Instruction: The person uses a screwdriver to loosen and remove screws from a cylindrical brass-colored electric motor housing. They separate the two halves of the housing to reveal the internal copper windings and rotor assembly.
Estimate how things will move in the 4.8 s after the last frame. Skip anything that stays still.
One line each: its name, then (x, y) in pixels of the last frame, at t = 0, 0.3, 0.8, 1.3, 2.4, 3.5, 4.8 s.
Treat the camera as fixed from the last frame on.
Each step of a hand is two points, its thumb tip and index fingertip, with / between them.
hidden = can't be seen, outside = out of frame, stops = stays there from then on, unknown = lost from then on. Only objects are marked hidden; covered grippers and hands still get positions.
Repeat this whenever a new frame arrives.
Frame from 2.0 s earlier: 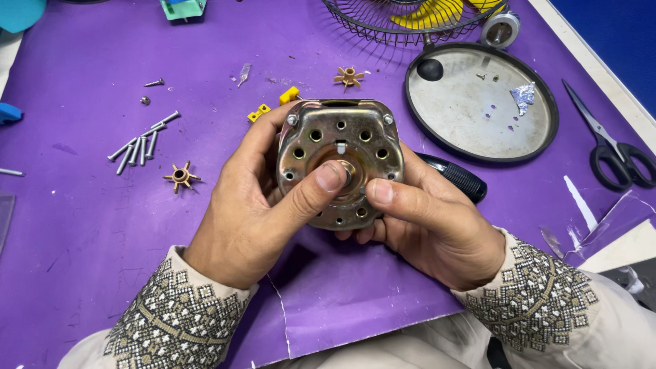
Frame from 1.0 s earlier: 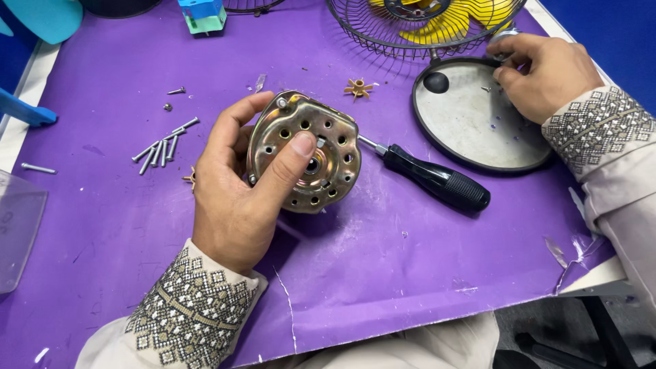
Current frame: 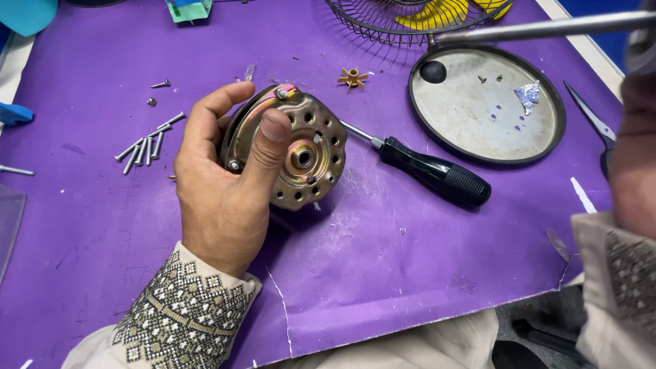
brass-colored motor housing: (285, 148) (276, 149) (285, 145) (287, 145) (264, 133) (296, 146) (313, 152)
silver rotor with steel shaft: (485, 102) (477, 142) (432, 154) (360, 150) (510, 111) (379, 166) (373, 165)
left hand: (280, 125)/(252, 92) (275, 121)/(243, 95) (275, 121)/(259, 91) (308, 137)/(267, 89) (241, 105)/(236, 94) (326, 146)/(274, 92) (356, 188)/(300, 100)

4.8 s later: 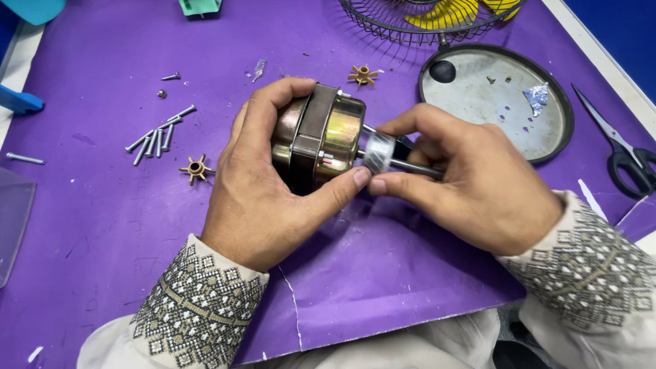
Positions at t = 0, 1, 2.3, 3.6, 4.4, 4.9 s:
brass-colored motor housing: (318, 138) (305, 131) (300, 139) (299, 136) (300, 132) (306, 147)
silver rotor with steel shaft: (378, 154) (574, 58) (581, 52) stops
black-handled screwdriver: (405, 147) (405, 147) (499, 128) (482, 174) (481, 187) (471, 182)
left hand: (361, 177)/(306, 83) (356, 174)/(295, 77) (267, 168)/(288, 84) (280, 146)/(291, 76) (283, 152)/(292, 79) (278, 103)/(305, 74)
right hand: (379, 188)/(384, 135) (581, 53)/(596, 34) (569, 142)/(519, 127) (527, 201)/(512, 158) (487, 212)/(495, 165) (491, 178)/(457, 182)

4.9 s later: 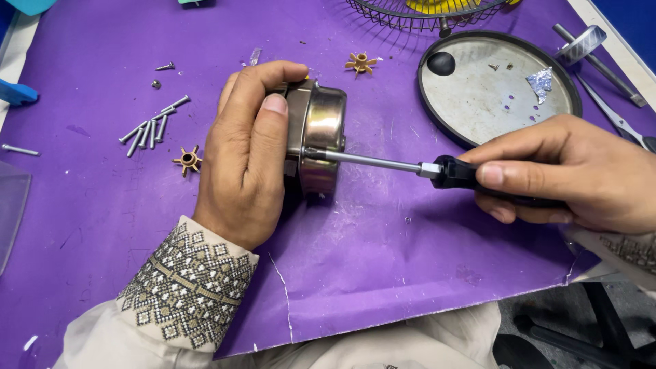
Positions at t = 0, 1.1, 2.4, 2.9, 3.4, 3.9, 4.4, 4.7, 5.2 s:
brass-colored motor housing: (302, 139) (296, 136) (294, 137) (295, 137) (293, 134) (294, 134) (296, 134) (294, 135) (289, 134)
black-handled screwdriver: (469, 174) (478, 165) (479, 175) (477, 182) (485, 167) (480, 175) (480, 174) (482, 170) (481, 150)
left hand: (274, 95)/(302, 65) (265, 91)/(289, 74) (266, 95)/(286, 72) (263, 104)/(283, 78) (263, 99)/(286, 75) (263, 94)/(287, 70) (265, 95)/(287, 70) (258, 107)/(288, 69) (304, 175)/(289, 70)
right hand: (492, 172)/(457, 177) (491, 186)/(471, 149) (502, 192)/(484, 151) (493, 209)/(481, 163) (507, 199)/(504, 152) (493, 207)/(488, 158) (509, 190)/(476, 148) (521, 188)/(504, 115) (513, 177)/(510, 127)

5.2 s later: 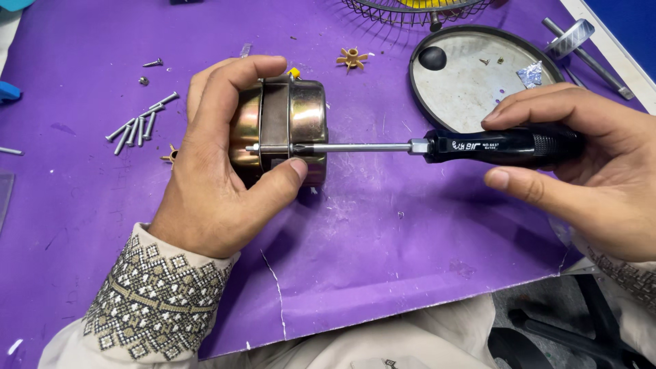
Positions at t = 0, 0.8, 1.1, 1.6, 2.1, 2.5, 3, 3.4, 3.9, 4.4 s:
black-handled screwdriver: (470, 147) (463, 172) (462, 174) (462, 172) (462, 175) (462, 175) (476, 168) (490, 154) (488, 140) (428, 143)
left hand: (295, 174)/(278, 68) (307, 163)/(303, 147) (246, 146)/(243, 108) (247, 149)/(244, 117) (245, 151)/(245, 129) (240, 152)/(245, 111) (236, 140)/(245, 107) (230, 143)/(243, 92) (233, 133)/(248, 86) (256, 139)/(262, 87)
right hand: (504, 174)/(500, 124) (515, 183)/(490, 141) (512, 184)/(489, 156) (505, 195)/(490, 153) (500, 200)/(486, 157) (499, 198)/(486, 156) (521, 182)/(498, 153) (541, 167)/(513, 144) (529, 160)/(516, 133) (440, 175)/(447, 128)

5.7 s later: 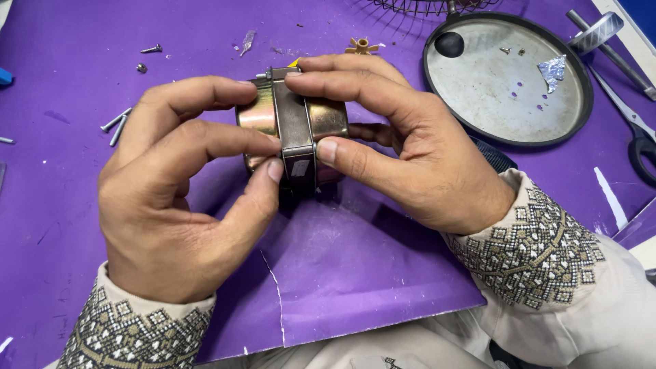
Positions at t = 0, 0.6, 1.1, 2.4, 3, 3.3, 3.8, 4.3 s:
left hand: (271, 170)/(266, 146) (286, 186)/(265, 152) (279, 167)/(253, 160) (256, 158)/(244, 117) (266, 124)/(266, 71) (262, 135)/(272, 68) (260, 121)/(267, 73) (263, 128)/(269, 65)

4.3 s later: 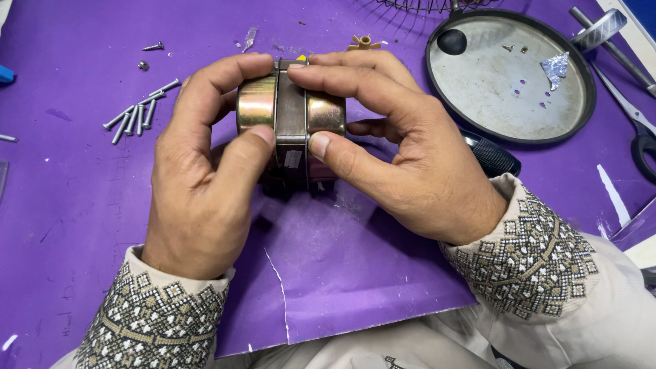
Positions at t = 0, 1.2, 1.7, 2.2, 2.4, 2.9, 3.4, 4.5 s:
left hand: (260, 125)/(266, 61) (262, 125)/(262, 63) (252, 117)/(255, 66) (258, 129)/(254, 63) (250, 132)/(254, 61) (241, 112)/(256, 67) (261, 119)/(259, 63) (253, 117)/(265, 62)

